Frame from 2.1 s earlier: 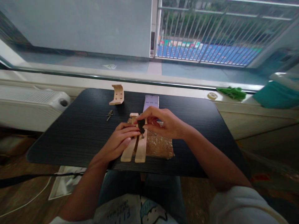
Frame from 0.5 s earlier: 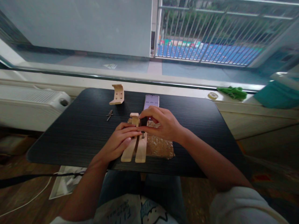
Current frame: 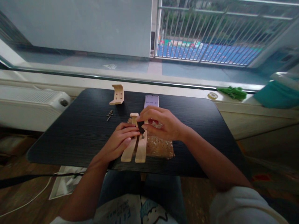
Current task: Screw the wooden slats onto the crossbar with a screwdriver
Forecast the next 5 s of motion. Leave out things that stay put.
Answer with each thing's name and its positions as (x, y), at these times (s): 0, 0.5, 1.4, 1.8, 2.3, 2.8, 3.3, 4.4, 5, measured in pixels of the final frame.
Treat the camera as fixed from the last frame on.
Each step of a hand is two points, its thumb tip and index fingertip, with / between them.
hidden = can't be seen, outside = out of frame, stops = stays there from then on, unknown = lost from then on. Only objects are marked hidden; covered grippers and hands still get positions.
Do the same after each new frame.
right hand: (143, 125)/(136, 123) (143, 126)/(134, 122) (140, 128)/(138, 121) (139, 129)/(140, 121) (139, 129)/(140, 118) (144, 127)/(136, 122) (143, 126)/(131, 124) (138, 129)/(136, 120) (141, 129)/(132, 124)

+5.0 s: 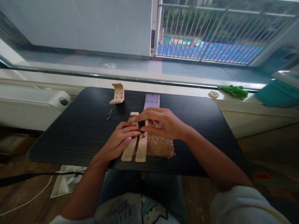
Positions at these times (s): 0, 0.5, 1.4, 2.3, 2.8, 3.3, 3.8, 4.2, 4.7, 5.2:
left hand: (134, 136)/(143, 134) (133, 136)/(142, 135) (133, 137)/(142, 135) (134, 137)/(143, 134) (133, 136)/(142, 134) (129, 137)/(135, 140) (129, 141)/(138, 143) stops
right hand: (141, 128)/(132, 123) (142, 126)/(128, 125) (139, 131)/(132, 124) (138, 130)/(137, 122) (144, 127)/(138, 121) (147, 125)/(143, 119) (146, 126)/(142, 119) (146, 126)/(142, 120) (145, 126)/(142, 120) (142, 127)/(145, 119)

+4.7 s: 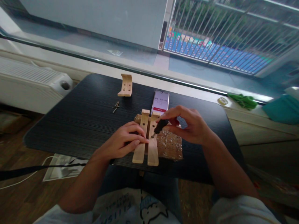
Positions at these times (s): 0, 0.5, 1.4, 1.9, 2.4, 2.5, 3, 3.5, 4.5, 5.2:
right hand: (163, 128)/(161, 121) (160, 129)/(164, 120) (158, 127)/(157, 121) (161, 130)/(155, 122) (162, 130)/(152, 124) (161, 130)/(152, 124) (157, 131)/(154, 122) (155, 133)/(156, 123) (159, 128)/(151, 123) (156, 131)/(154, 123)

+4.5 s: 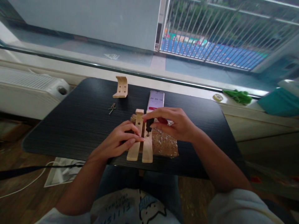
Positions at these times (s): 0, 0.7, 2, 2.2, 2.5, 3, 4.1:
right hand: (150, 125)/(142, 120) (147, 128)/(145, 121) (149, 128)/(145, 120) (148, 127)/(145, 120) (147, 130)/(146, 120) (143, 131)/(147, 124) (148, 128)/(143, 120)

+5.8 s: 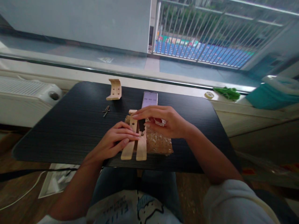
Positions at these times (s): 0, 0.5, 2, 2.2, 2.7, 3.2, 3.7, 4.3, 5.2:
right hand: (146, 123)/(132, 121) (145, 122)/(132, 121) (137, 127)/(138, 119) (140, 128)/(138, 121) (145, 124)/(132, 120) (140, 129)/(140, 119) (139, 128)/(140, 119) (145, 126)/(136, 120) (139, 128)/(144, 121)

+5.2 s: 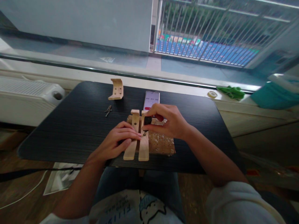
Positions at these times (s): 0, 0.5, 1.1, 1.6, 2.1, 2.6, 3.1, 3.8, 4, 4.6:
small black-handled screwdriver: (147, 123) (146, 123) (146, 125) (147, 122) (146, 123) (142, 126) stops
right hand: (141, 128)/(146, 121) (145, 126)/(141, 119) (144, 129)/(139, 124) (143, 126)/(142, 119) (139, 127)/(142, 120) (146, 126)/(136, 121) stops

